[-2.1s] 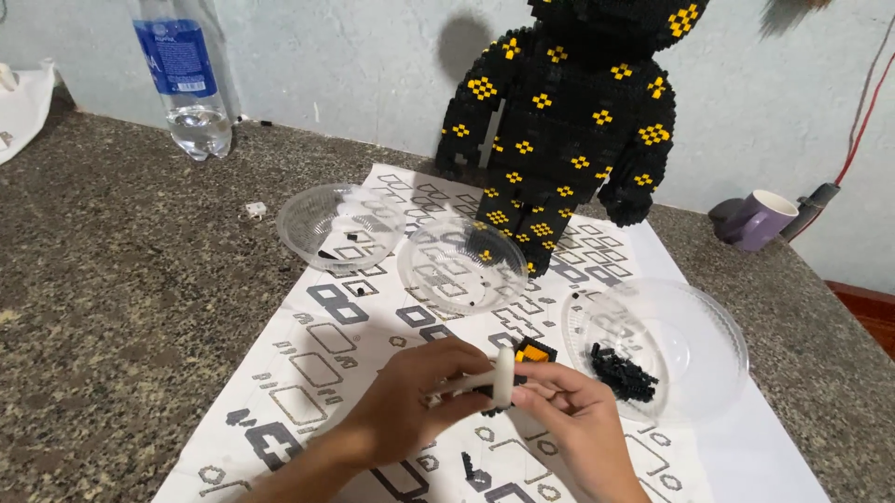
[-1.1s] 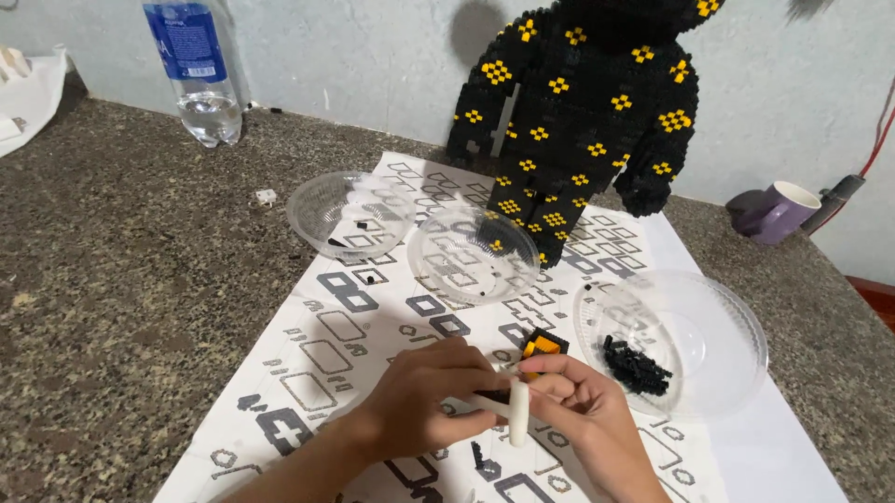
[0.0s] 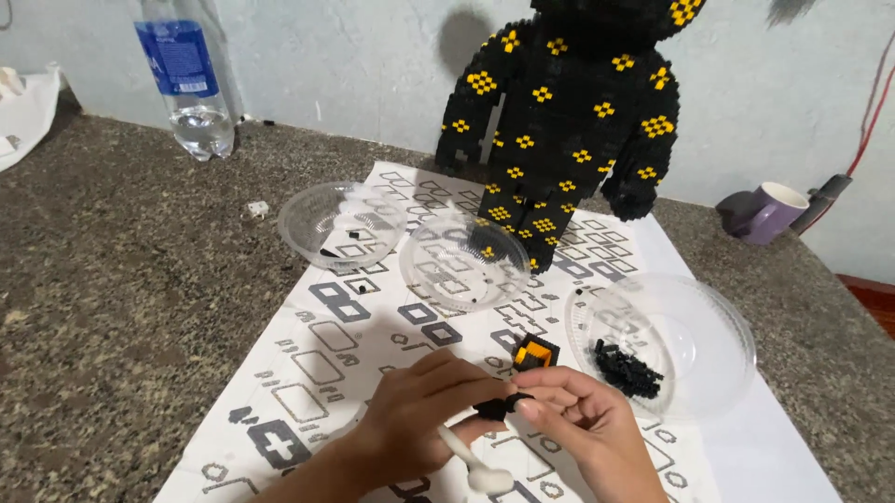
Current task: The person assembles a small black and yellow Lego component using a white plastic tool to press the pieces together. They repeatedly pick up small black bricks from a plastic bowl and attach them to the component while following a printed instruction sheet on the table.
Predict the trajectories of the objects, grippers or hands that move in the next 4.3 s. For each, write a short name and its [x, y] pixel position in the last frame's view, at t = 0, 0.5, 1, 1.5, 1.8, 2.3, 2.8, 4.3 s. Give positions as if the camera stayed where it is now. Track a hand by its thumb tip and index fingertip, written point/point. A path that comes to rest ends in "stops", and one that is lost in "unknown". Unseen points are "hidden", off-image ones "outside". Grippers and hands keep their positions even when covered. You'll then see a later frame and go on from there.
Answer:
white plastic hammer tool: [471, 461] [466, 388] [470, 370] [464, 385] [487, 390] [482, 393] [480, 402] [453, 352]
black C-shaped brick piece: [501, 405] [483, 391] [471, 402] [468, 411] [475, 402] [469, 392] [463, 387] [461, 406]
left hand: [503, 415]/[507, 386] [477, 403]/[488, 369] [461, 381]/[464, 368] [466, 385]/[469, 396] [472, 401]/[452, 421] [467, 414]/[477, 391] [432, 428]/[491, 386] [453, 364]/[464, 345]
right hand: [522, 404]/[509, 382] [494, 420]/[487, 378] [483, 424]/[474, 407] [458, 425]/[470, 406] [462, 426]/[470, 401] [458, 425]/[470, 406] [464, 426]/[468, 392] [492, 396]/[469, 376]

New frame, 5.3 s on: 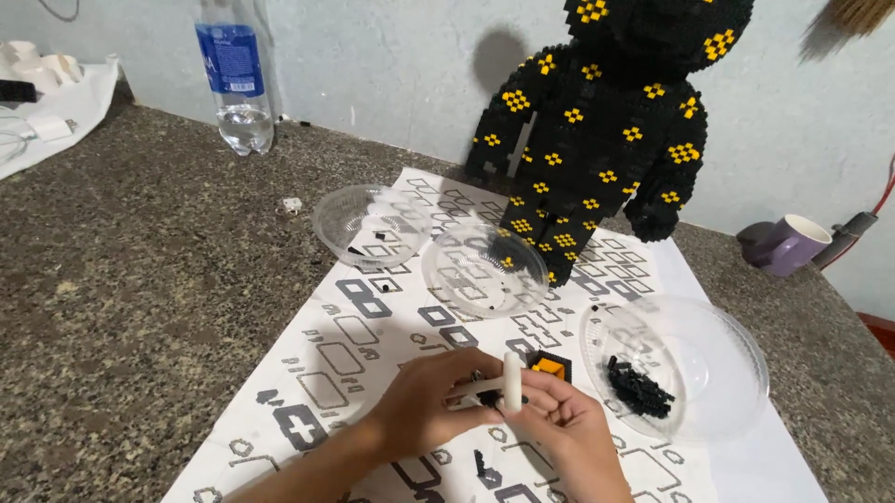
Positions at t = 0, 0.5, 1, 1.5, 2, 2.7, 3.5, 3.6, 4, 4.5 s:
white plastic hammer tool: [496, 384] [495, 384] [499, 386] [507, 388] [453, 374] [391, 359] stops
black C-shaped brick piece: [491, 395] [486, 392] [488, 388] [487, 378] [501, 366] [544, 358] [515, 341] [516, 349] [516, 359] [523, 354]
black and yellow brick block: [550, 369] [550, 369] [550, 369] [550, 369] [550, 369] [550, 369] [538, 382] [531, 386] [524, 390] [525, 392]
left hand: [500, 418]/[500, 376] [485, 390]/[486, 392] [478, 404]/[497, 387] [493, 406]/[509, 388] [422, 366]/[423, 376] [532, 390]/[563, 333] [517, 371]/[514, 321] [518, 383]/[515, 330] [521, 392]/[521, 337] [549, 397]/[522, 319]
right hand: [508, 407]/[503, 376] [481, 417]/[488, 388] [483, 416]/[492, 393] [488, 415]/[491, 384] [534, 381]/[523, 354] [587, 359]/[571, 339] [519, 406]/[549, 333] [512, 412]/[548, 334] [509, 420]/[537, 337] [561, 370]/[549, 340]

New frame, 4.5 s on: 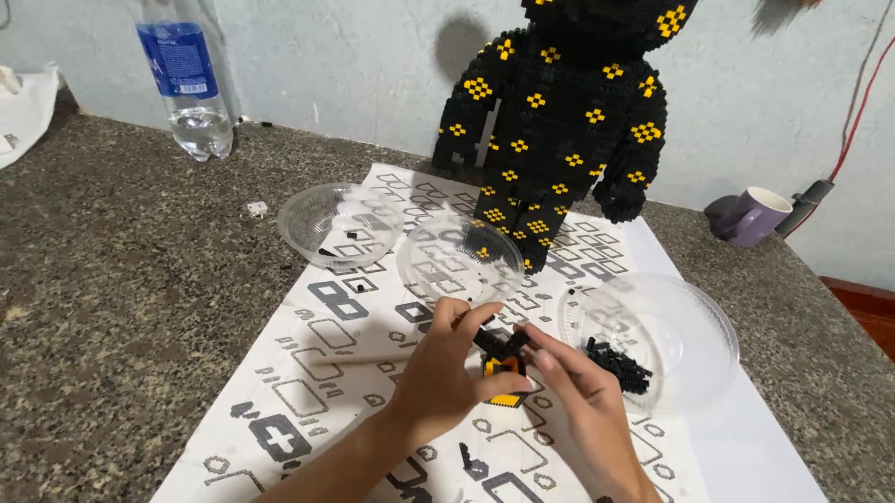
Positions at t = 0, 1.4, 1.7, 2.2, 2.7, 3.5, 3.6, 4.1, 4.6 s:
black C-shaped brick piece: [499, 344] [512, 363] [510, 364] [515, 366] stops
left hand: [528, 384]/[497, 309] [505, 389]/[511, 380] [504, 389]/[506, 380] [496, 385]/[517, 373] [483, 385]/[512, 369] [495, 396]/[503, 379] [494, 395]/[501, 379] stops
right hand: [537, 357]/[524, 327] [530, 402]/[519, 331] [520, 404]/[515, 335] [522, 408]/[518, 339] [525, 398]/[518, 339] [533, 393]/[522, 343] [532, 394]/[521, 343] [531, 394]/[521, 343] [508, 405]/[512, 332]

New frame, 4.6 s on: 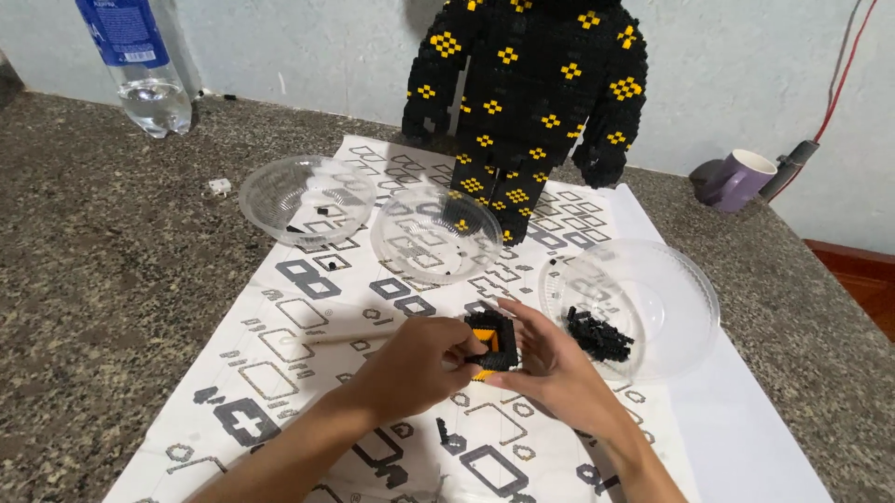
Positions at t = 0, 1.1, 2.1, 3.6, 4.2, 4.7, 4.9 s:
black C-shaped brick piece: [499, 340] [536, 321] [529, 317] [509, 307] [525, 304] stops
black and yellow brick block: [489, 356] [528, 341] [528, 347] [528, 335] [534, 339] stops
left hand: [474, 366]/[475, 358] [504, 358]/[500, 342] [504, 353]/[496, 341] [496, 337]/[493, 334] [503, 350]/[496, 335] stops
right hand: [487, 379]/[491, 305] [526, 363]/[533, 298] [533, 359]/[533, 299] [529, 356]/[529, 299] [534, 364]/[539, 288] stops

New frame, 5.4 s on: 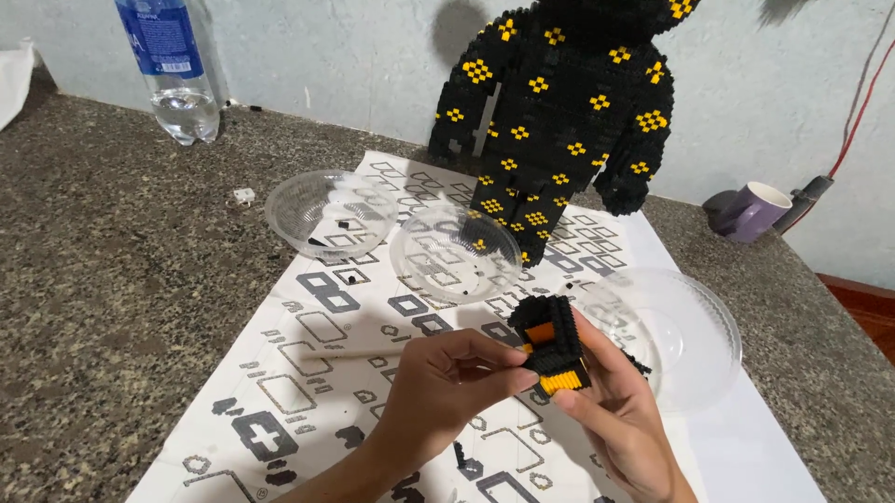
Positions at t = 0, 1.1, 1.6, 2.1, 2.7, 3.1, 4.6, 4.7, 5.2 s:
left hand: [529, 378]/[522, 360] [526, 377]/[519, 366] [528, 383]/[520, 371] [525, 377]/[515, 370] [522, 374]/[514, 373] [522, 374]/[510, 375] [523, 377]/[519, 367] stops

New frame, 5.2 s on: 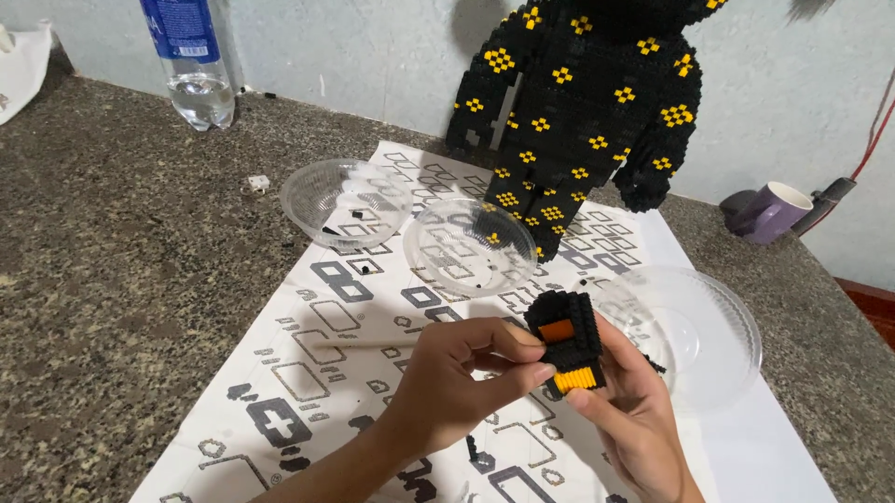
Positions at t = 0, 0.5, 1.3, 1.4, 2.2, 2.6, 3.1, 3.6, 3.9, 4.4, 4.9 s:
black C-shaped brick piece: [573, 327] [571, 328] [574, 325] [577, 327] [583, 335] [582, 333] [580, 333] [577, 332] [577, 331] [555, 305] [578, 318]
left hand: [543, 371]/[540, 362] [540, 366]/[536, 356] [545, 371]/[537, 366] [546, 375]/[538, 371] [550, 380]/[542, 376] [549, 379]/[539, 374] [549, 379]/[538, 375] [546, 374]/[528, 377] [543, 374]/[533, 374] [533, 350]/[535, 323] [535, 356]/[544, 339]
right hand: [573, 391]/[578, 315] [568, 388]/[573, 313] [572, 389]/[587, 309] [574, 393]/[592, 311] [578, 399]/[597, 312] [579, 398]/[595, 313] [579, 397]/[595, 314] [575, 396]/[592, 316] [575, 393]/[591, 312] [572, 391]/[581, 308] [576, 393]/[590, 316]

